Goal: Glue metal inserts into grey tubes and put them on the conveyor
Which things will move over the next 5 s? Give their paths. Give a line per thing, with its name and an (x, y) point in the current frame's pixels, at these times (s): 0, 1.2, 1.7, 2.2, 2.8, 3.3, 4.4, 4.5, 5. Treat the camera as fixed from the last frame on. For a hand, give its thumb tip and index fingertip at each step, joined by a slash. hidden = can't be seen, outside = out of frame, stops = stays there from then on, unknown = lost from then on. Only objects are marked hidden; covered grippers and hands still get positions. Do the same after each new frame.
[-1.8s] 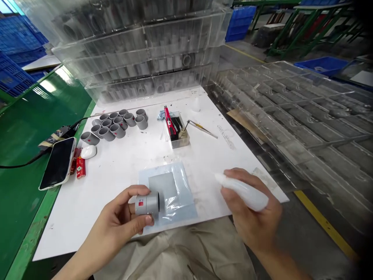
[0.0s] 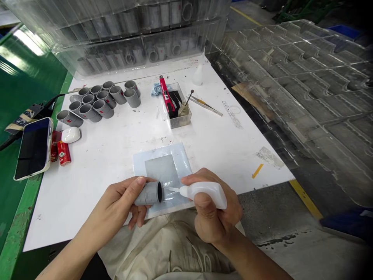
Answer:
white glue bottle: (205, 193) (209, 189) (209, 193) (211, 178) (208, 177) (210, 177) (231, 186) (228, 187) (214, 184)
left hand: (149, 174)/(158, 189) (147, 179)/(156, 185) (146, 179)/(156, 186) (149, 195)/(152, 182) (149, 195)/(152, 182) (150, 196)/(152, 181) (151, 203)/(146, 186) (152, 201)/(146, 183) (152, 204)/(150, 187)
right hand: (194, 196)/(183, 185) (201, 189)/(187, 183) (203, 195)/(188, 189) (214, 171)/(192, 176) (211, 170)/(192, 175) (212, 167)/(192, 175) (242, 184)/(211, 183) (232, 184)/(208, 183) (219, 183)/(193, 178)

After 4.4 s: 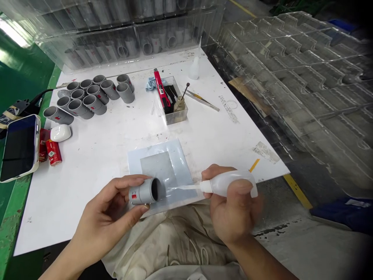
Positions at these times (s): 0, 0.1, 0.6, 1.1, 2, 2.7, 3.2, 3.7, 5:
white glue bottle: (228, 184) (226, 184) (211, 181) (208, 175) (208, 172) (207, 175) (213, 174) (198, 174) (196, 171)
left hand: (147, 201)/(142, 184) (148, 200)/(142, 182) (149, 203)/(147, 185) (149, 207)/(148, 188) (148, 207)/(148, 187) (149, 208)/(149, 187) (142, 201)/(143, 183) (141, 203)/(141, 196) (141, 203)/(140, 196)
right hand: (240, 181)/(208, 180) (230, 181)/(205, 181) (217, 180)/(190, 175) (213, 170)/(189, 171) (216, 164)/(188, 169) (209, 166)/(188, 176) (227, 163)/(196, 173) (202, 164)/(180, 176) (202, 158)/(180, 168)

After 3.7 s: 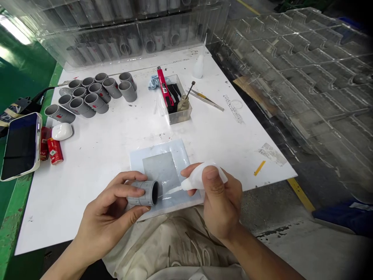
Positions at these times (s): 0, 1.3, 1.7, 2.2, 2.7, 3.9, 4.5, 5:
white glue bottle: (202, 176) (200, 172) (203, 174) (200, 172) (200, 171) (198, 103) stops
grey tube with red mark: (143, 193) (143, 195) (142, 191) (142, 191) (142, 193) hidden hidden (132, 176)
round metal insert: hidden hidden hidden hidden hidden hidden outside (372, 69)
left hand: (142, 204)/(142, 198) (142, 205)/(142, 198) (141, 202)/(142, 185) stops
right hand: (207, 166)/(184, 178) (207, 160)/(184, 170) (213, 162)/(187, 175) (208, 161)/(184, 172) (209, 161)/(183, 170) (199, 103)/(197, 96) outside outside

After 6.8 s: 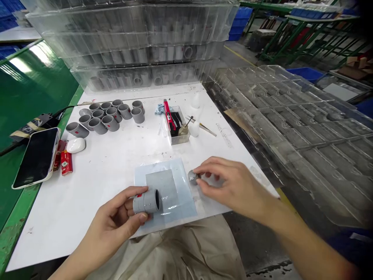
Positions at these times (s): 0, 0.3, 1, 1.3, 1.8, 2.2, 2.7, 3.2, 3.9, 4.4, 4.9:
grey tube with red mark: (146, 201) (147, 202) (146, 203) (146, 203) (145, 204) (144, 199) (151, 190) (162, 192) (159, 192) (156, 191) (157, 188)
round metal insert: (194, 177) (167, 198) (162, 201) (162, 202) (161, 203) (160, 197) (159, 192) (165, 191) (160, 191) stops
thin metal rod tool: (189, 121) (189, 121) (189, 121) (189, 121) (189, 121) (189, 121) (189, 121) (189, 121) (189, 121) (178, 144) (162, 177)
left hand: (149, 208)/(147, 190) (149, 210)/(147, 191) (148, 210)/(148, 192) (148, 211)/(149, 193) (147, 214)/(149, 193) (145, 206)/(140, 186) (152, 200)/(157, 178) (160, 198)/(163, 182) (155, 199)/(158, 183) (156, 198)/(157, 180) (156, 198)/(157, 179)
right hand: (197, 181)/(191, 176) (172, 203)/(168, 193) (167, 204)/(161, 193) (167, 205)/(160, 193) (167, 206)/(160, 195) (168, 203)/(161, 194) (170, 194)/(165, 184) (200, 127)/(199, 126) (198, 120)/(202, 113) unknown

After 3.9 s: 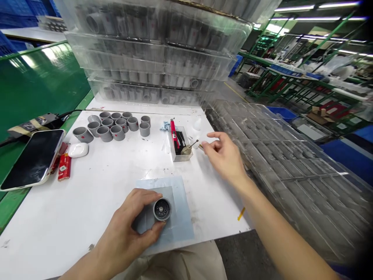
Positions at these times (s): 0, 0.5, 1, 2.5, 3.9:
grey tube with red mark: (161, 210) (157, 209) (159, 205) (165, 219) (161, 210)
round metal insert: (161, 209) (159, 208) (160, 207) (166, 220) (162, 209)
thin metal rod tool: (194, 144) (184, 164) (169, 194) (188, 211) (202, 142)
left hand: (155, 217)/(161, 201) (156, 216)/(160, 197) (156, 215)/(159, 195) (157, 226)/(168, 205) (157, 219)/(165, 199)

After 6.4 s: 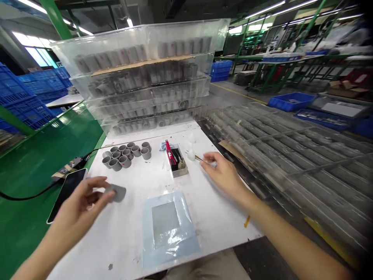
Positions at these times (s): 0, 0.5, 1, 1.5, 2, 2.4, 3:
white glue bottle: (191, 154) (212, 157) (234, 238) (213, 241) (203, 235) stops
grey tube with red mark: (115, 193) (155, 233) (152, 237) (153, 237) (155, 240) stops
left hand: (111, 192)/(108, 180) (156, 243)/(153, 227) (148, 232)/(153, 221) (154, 242)/(153, 223) (155, 247)/(156, 227) stops
right hand: (202, 162)/(204, 159) (207, 159)/(206, 152) (211, 228)/(211, 218) (211, 241)/(194, 229) (196, 235)/(188, 226) stops

